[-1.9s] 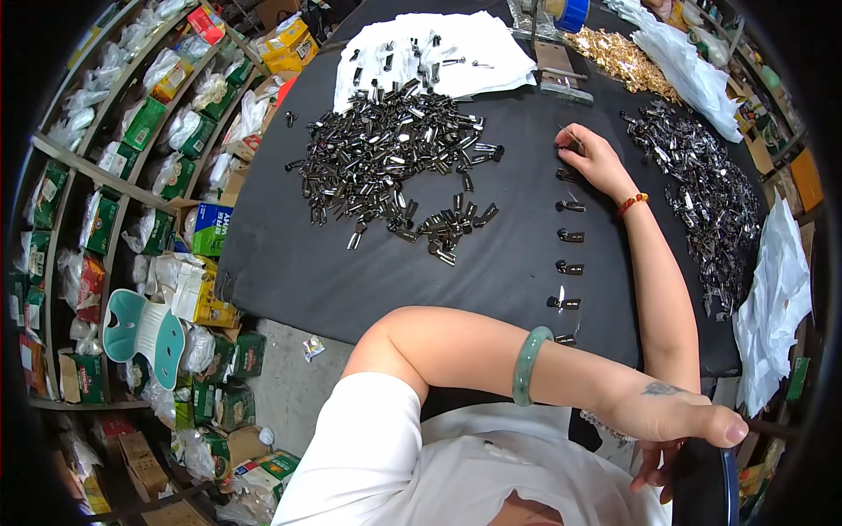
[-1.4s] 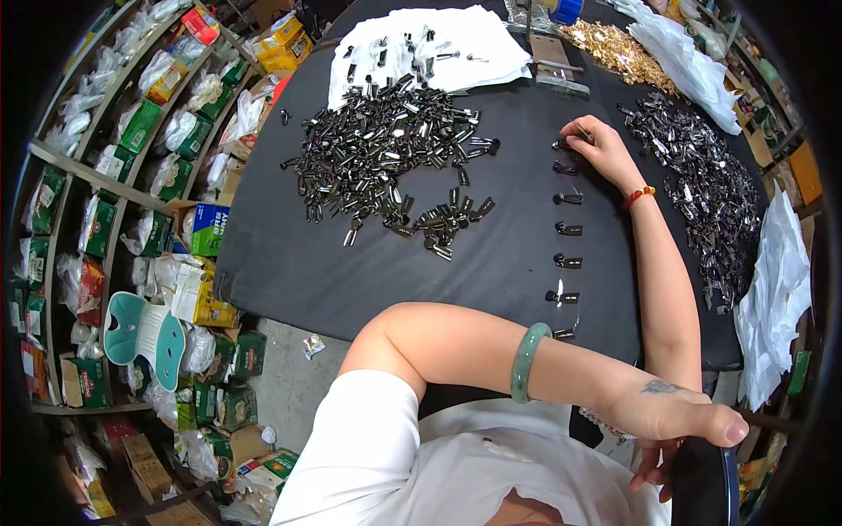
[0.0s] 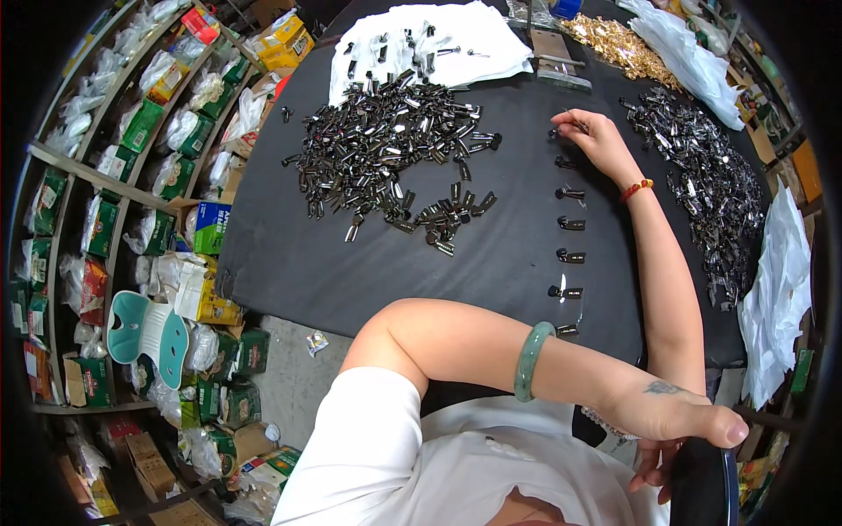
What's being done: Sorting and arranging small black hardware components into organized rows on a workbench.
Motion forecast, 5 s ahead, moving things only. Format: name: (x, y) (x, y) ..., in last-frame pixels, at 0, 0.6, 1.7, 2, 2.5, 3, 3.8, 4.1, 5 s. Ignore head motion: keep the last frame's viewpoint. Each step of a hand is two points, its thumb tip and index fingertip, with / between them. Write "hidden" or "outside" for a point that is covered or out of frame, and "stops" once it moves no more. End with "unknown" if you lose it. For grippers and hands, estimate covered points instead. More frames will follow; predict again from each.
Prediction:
metal tweezers: (580, 126) (584, 116) (576, 127) (583, 129) (584, 129) (585, 133) (589, 135) (601, 125) (588, 133)
right hand: (564, 131)/(561, 127) (565, 126)/(561, 122) (573, 140)/(571, 136) (574, 141)/(573, 136) (578, 142)/(577, 137) (577, 143)/(576, 137) (580, 142)/(579, 137) (588, 133)/(583, 129) (578, 143)/(582, 140)

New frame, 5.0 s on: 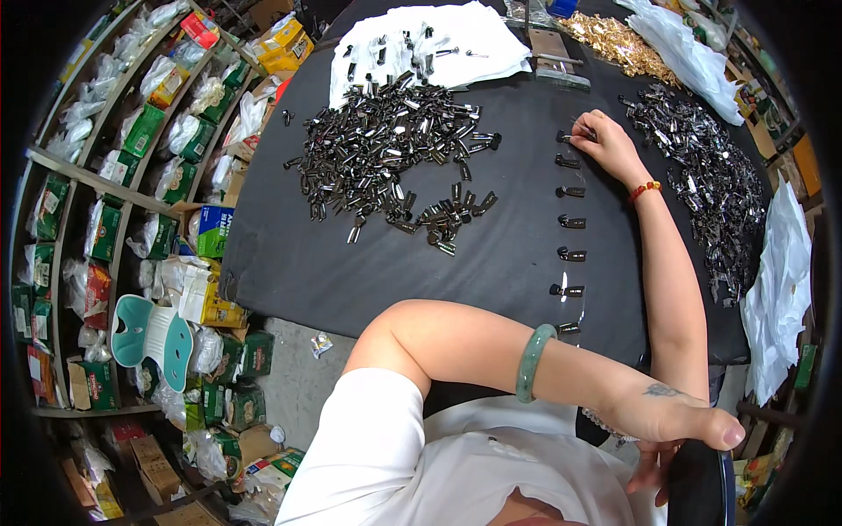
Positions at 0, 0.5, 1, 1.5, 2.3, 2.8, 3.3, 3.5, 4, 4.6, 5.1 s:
metal tweezers: (588, 131) (587, 128) (579, 121) (578, 112) (576, 115) (566, 117) (572, 119) (578, 123) (584, 130) (588, 134) (599, 119)
right hand: (578, 141)/(582, 138) (580, 135)/(584, 132) (563, 125)/(565, 126) (563, 121)/(566, 123) (568, 127)/(568, 127) (562, 129)/(562, 128) (568, 133)/(570, 134) (572, 137)/(572, 135) (578, 142)/(576, 136) (579, 144)/(578, 139) (585, 129)/(580, 124)

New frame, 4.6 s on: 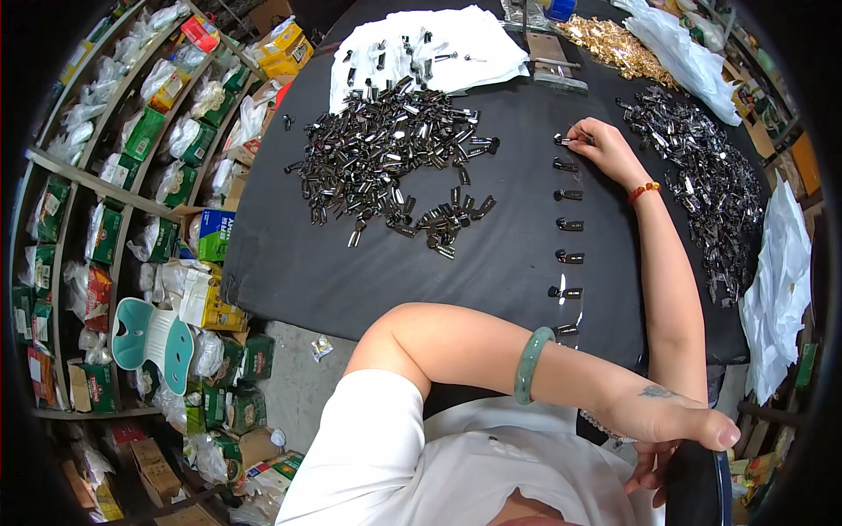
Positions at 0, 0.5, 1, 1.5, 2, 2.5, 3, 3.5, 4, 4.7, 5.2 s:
metal tweezers: (585, 137) (596, 122) (510, 130) (487, 134) (491, 140) (582, 103) (572, 110) (566, 108) hidden hidden hidden
dark blue smartphone: (699, 485) (699, 485) (710, 469) (720, 452) (738, 438) (736, 426) stops
black zipper slider: hidden hidden hidden hidden hidden (564, 119) (554, 117) (547, 117) (553, 123) (559, 123) (563, 124)
black zipper slider: (487, 142) (487, 142) (487, 142) (481, 154) stops
left hand: (729, 428)/(662, 503) (731, 425)/(664, 502) (740, 408)/(677, 493) (745, 410)/(719, 478) (772, 371)/(711, 448) (767, 359)/(705, 458) (767, 358)/(702, 460) (761, 351)/(697, 448) (761, 349)/(698, 453) (764, 354)/(700, 461) (758, 347)/(695, 450)
right hand: (577, 147)/(576, 143) (583, 132)/(578, 128) (515, 131)/(505, 128) (499, 142)/(485, 140) (509, 144)/(496, 139) (568, 111)/(567, 113) (565, 115)/(564, 113) (565, 118)/(565, 113) (571, 123)/(570, 119) (576, 130)/(573, 122) (580, 118)/(576, 114)

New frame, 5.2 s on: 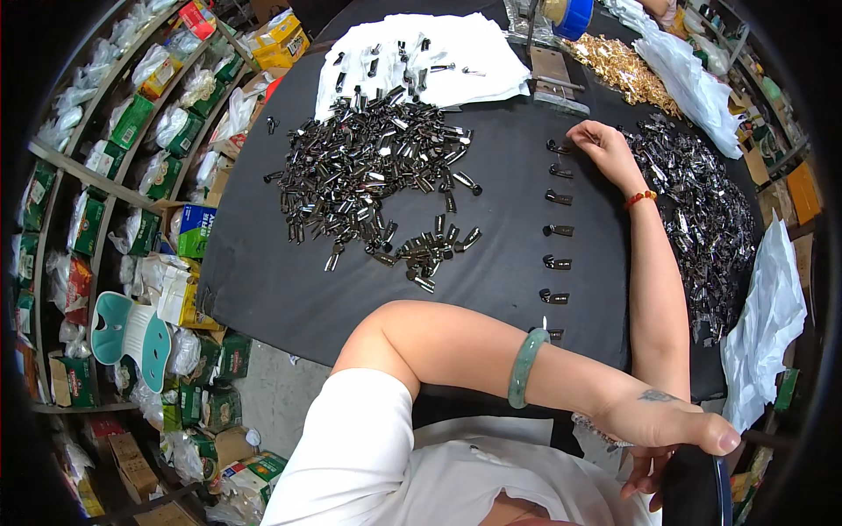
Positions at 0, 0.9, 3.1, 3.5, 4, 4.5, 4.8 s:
metal tweezers: hidden hidden hidden hidden (579, 126) (594, 120) (525, 140)
right hand: (577, 144)/(574, 140) (565, 143)/(556, 139) (569, 134)/(568, 128) (570, 134)/(569, 126) (569, 130)/(568, 124) (584, 123)/(584, 121) (521, 143)/(517, 138)

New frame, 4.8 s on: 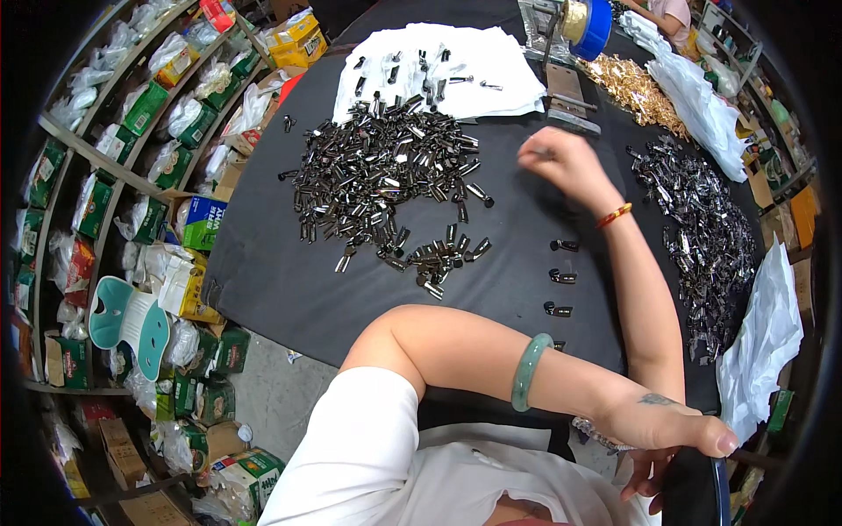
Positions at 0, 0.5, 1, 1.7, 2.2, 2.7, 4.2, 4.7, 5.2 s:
metal tweezers: (537, 155) (485, 197) (500, 191) (498, 197) (500, 190) (502, 188) (502, 187) (509, 177) (644, 121)
dark blue smartphone: (695, 489) (692, 493) (692, 493) (692, 494) (691, 494) (691, 494) (689, 494) (688, 495) (683, 503)
left hand: (729, 430)/(660, 505) (729, 432)/(658, 509) (729, 433)/(658, 506) (727, 438)/(656, 511) (730, 433)/(665, 506) (732, 437)/(667, 508) (734, 437)/(663, 508) (726, 436)/(652, 510) (723, 456)/(660, 515)
right hand: (533, 158)/(529, 153) (495, 201)/(489, 195) (504, 201)/(510, 189) (506, 204)/(509, 195) (501, 197)/(504, 188) (499, 191)/(503, 183) (506, 189)/(504, 181) (511, 179)/(505, 169) (644, 124)/(638, 123)

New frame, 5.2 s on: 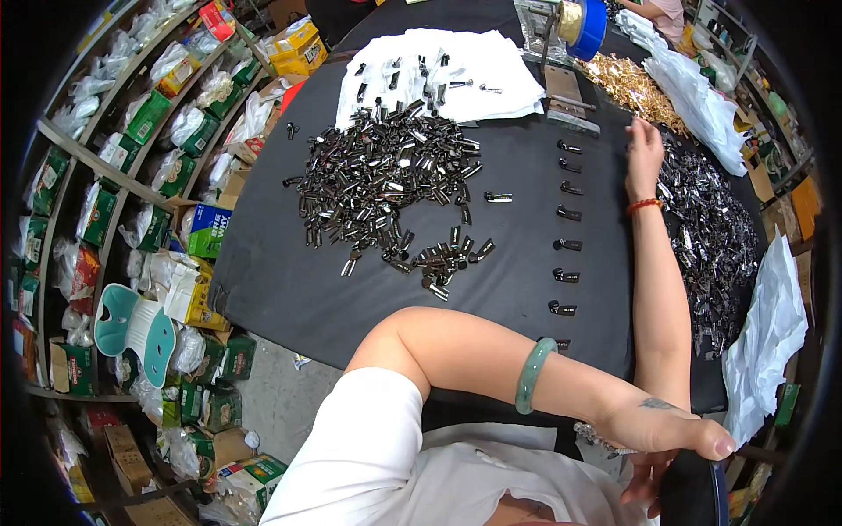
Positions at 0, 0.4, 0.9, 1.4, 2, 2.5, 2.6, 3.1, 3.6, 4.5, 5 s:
metal tweezers: (637, 118) (633, 124) (629, 130) (624, 127) (620, 128) (617, 128) (617, 128) (614, 134) (610, 136) (609, 140) (509, 177)
dark blue smartphone: (692, 489) (688, 489) (682, 496) stops
left hand: (730, 440)/(669, 503) (712, 469)/(680, 510) (702, 480)/(676, 514) (701, 474)/(680, 518) (701, 474)/(677, 518) (701, 472)/(678, 518) (701, 472)/(678, 518) (700, 473)/(675, 520) (700, 474)/(672, 520) (703, 472)/(664, 519) (710, 458)/(653, 508)
right hand: (637, 122)/(632, 121) (662, 123)/(644, 131) (619, 124)/(609, 142) (625, 121)/(606, 136) unknown

